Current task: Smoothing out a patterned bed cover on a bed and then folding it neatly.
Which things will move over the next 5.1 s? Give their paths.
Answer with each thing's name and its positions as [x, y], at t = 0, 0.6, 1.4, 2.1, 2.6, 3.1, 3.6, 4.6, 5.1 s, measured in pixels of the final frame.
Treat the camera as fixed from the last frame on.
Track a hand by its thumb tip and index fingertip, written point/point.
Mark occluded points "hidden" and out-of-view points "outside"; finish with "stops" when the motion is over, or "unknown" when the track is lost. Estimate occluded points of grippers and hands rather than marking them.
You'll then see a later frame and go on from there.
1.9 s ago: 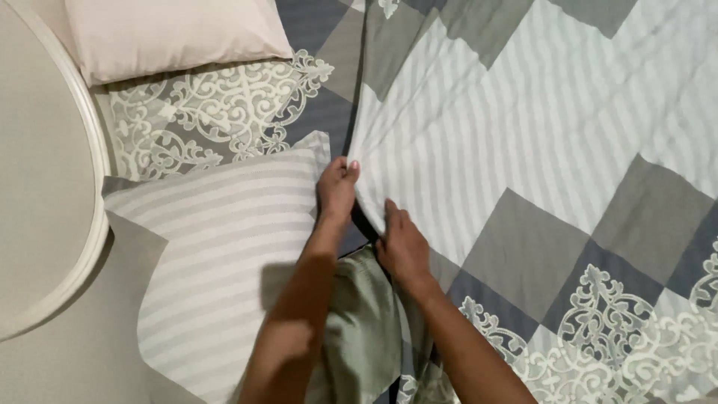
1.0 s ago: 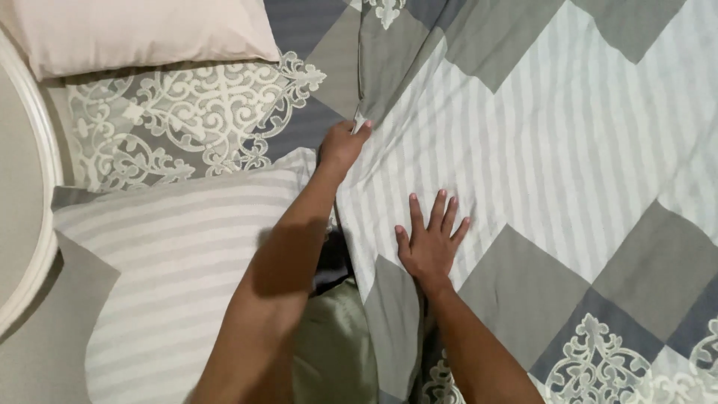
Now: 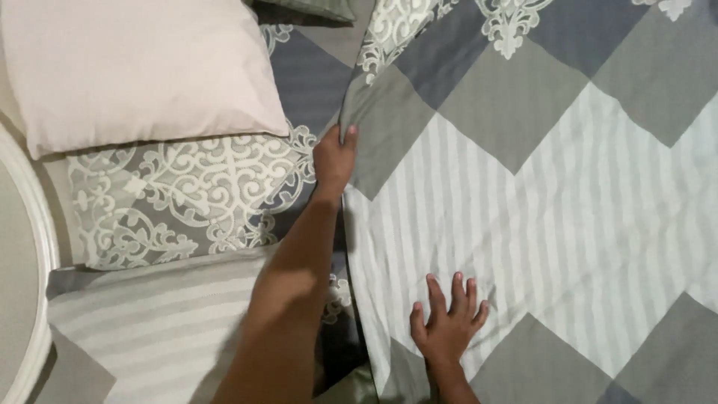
grey patterned bed cover: [538, 202] [502, 169] [501, 175] [571, 235] [600, 275] [585, 338] outside [554, 348] outside
left hand: [352, 128]/[347, 135] [341, 133]/[335, 150] [343, 130]/[343, 130] [342, 133]/[339, 135] [408, 223]/[416, 187] [477, 370]/[473, 336] outside outside outside
right hand: [420, 302]/[431, 279] [338, 88]/[369, 60] [328, 114]/[336, 83] [444, 327]/[461, 298] [451, 330]/[457, 301] [449, 346]/[462, 318] outside outside outside

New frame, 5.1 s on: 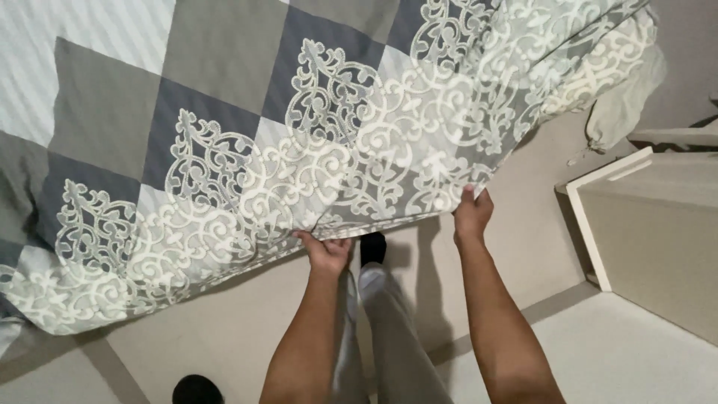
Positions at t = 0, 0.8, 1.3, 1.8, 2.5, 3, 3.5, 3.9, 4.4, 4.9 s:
grey patterned bed cover: [247, 123] [231, 87] [311, 44] [366, 28] outside outside [396, 26] [397, 27] [373, 0] outside
left hand: [291, 227]/[324, 224] [333, 225]/[335, 222] [440, 168]/[451, 179] [530, 121]/[520, 133] [543, 95]/[541, 99] [554, 87]/[559, 85] [562, 127]/[555, 135] [551, 143]/[539, 143] [537, 149]/[529, 158] [575, 110]/[575, 106]
right hand: [470, 185]/[471, 180] [431, 248]/[436, 243] [526, 199]/[526, 194] [599, 131]/[591, 124] [596, 32]/[612, 32] [651, 24]/[631, 26] [630, 106]/[629, 118] [681, 70]/[645, 92] [649, 159]/[631, 153] outside/[704, 76]

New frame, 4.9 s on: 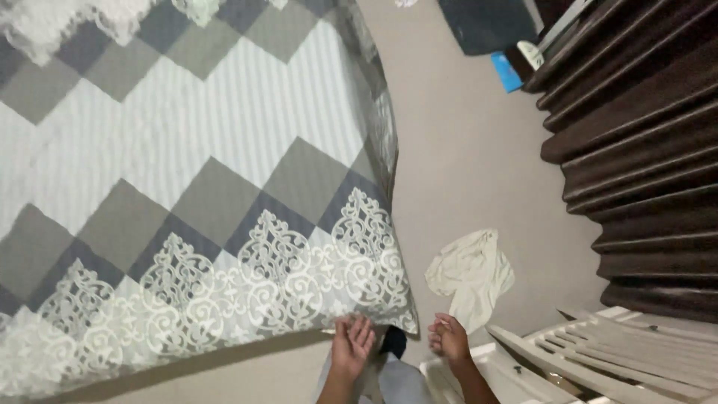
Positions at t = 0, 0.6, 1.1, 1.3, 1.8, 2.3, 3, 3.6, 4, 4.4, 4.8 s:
left hand: [336, 320]/[351, 314] [310, 224]/[335, 218] [419, 224]/[427, 224] [442, 198]/[447, 197] [479, 98]/[466, 100] outside outside outside outside outside outside
right hand: [437, 322]/[436, 315] [435, 267]/[437, 255] [529, 225]/[525, 214] [569, 200]/[563, 189] [566, 116]/[563, 104] outside outside outside outside outside outside

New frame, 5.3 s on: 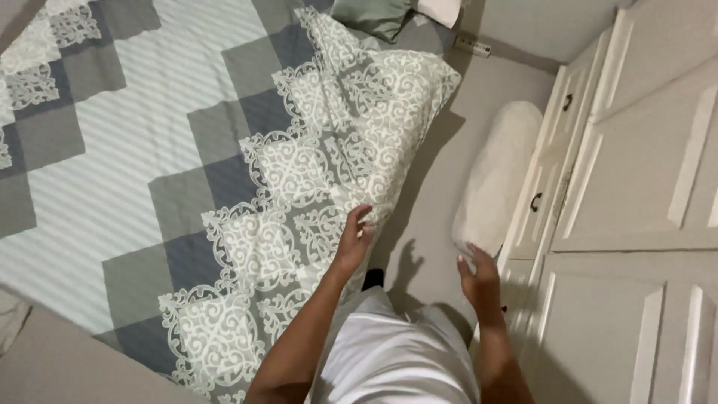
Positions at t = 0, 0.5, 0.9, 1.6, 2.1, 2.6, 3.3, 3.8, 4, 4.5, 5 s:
grey patterned bed cover: [179, 157] [179, 157] [179, 157] [277, 53] [286, 78] [307, 55] [333, 76] [346, 72] [348, 77] [336, 70] [323, 61]
small green satin cushion: [371, 15] [371, 15] [371, 15] [371, 15] [374, 8] outside outside stops
left hand: [367, 221]/[366, 202] [410, 128]/[399, 124] [441, 75]/[418, 86] [416, 34]/[415, 56] [407, 49]/[393, 64] [436, 41]/[418, 45] [410, 20]/[396, 18] [418, 51]/[416, 68] [419, 71]/[420, 71] [450, 67]/[448, 92] [445, 63]/[441, 79]
right hand: [460, 256]/[468, 245] [504, 153]/[510, 144] [523, 73]/[525, 71] [439, 22]/[438, 23] outside outside [431, 23]/[412, 26] [396, 11]/[392, 16] [402, 15]/[398, 19] [439, 38]/[429, 43] [398, 30]/[396, 30]

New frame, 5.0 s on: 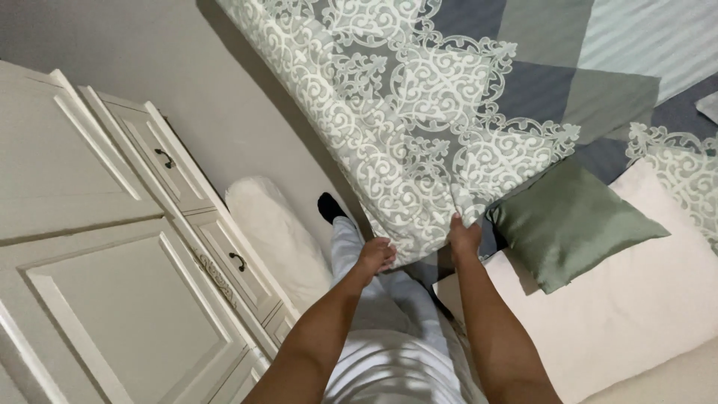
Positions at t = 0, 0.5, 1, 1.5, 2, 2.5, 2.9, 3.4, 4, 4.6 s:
grey patterned bed cover: [471, 90] [477, 50] outside outside outside outside outside outside outside outside
left hand: [396, 248]/[389, 240] [330, 228]/[330, 224] [246, 134]/[257, 134] [191, 50]/[214, 61] outside outside outside outside outside outside
right hand: [459, 214]/[469, 220] [471, 207]/[501, 212] [320, 136]/[328, 122] [284, 60]/[300, 49] outside outside outside outside outside outside

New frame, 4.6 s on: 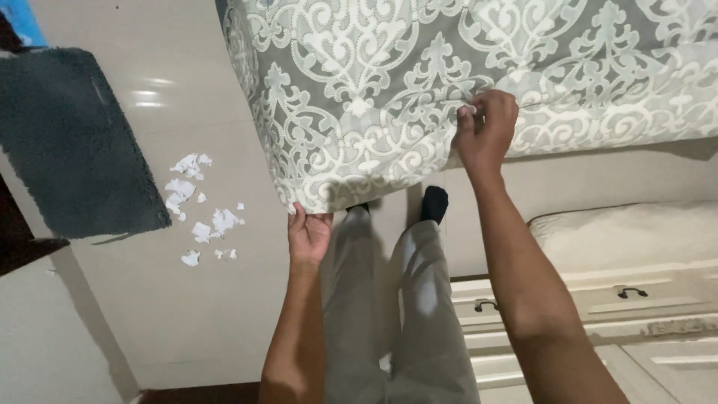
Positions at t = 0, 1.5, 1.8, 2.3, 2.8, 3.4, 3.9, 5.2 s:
grey patterned bed cover: [460, 73] [575, 36] [650, 18] outside outside outside outside outside
left hand: [295, 196]/[298, 183] [456, 183]/[451, 189] [526, 156]/[503, 172] [552, 137]/[559, 157] [591, 131]/[594, 145] [616, 127]/[601, 144] outside outside
right hand: [461, 109]/[473, 105] [597, 240]/[594, 235] [713, 214]/[695, 211] outside outside outside outside outside

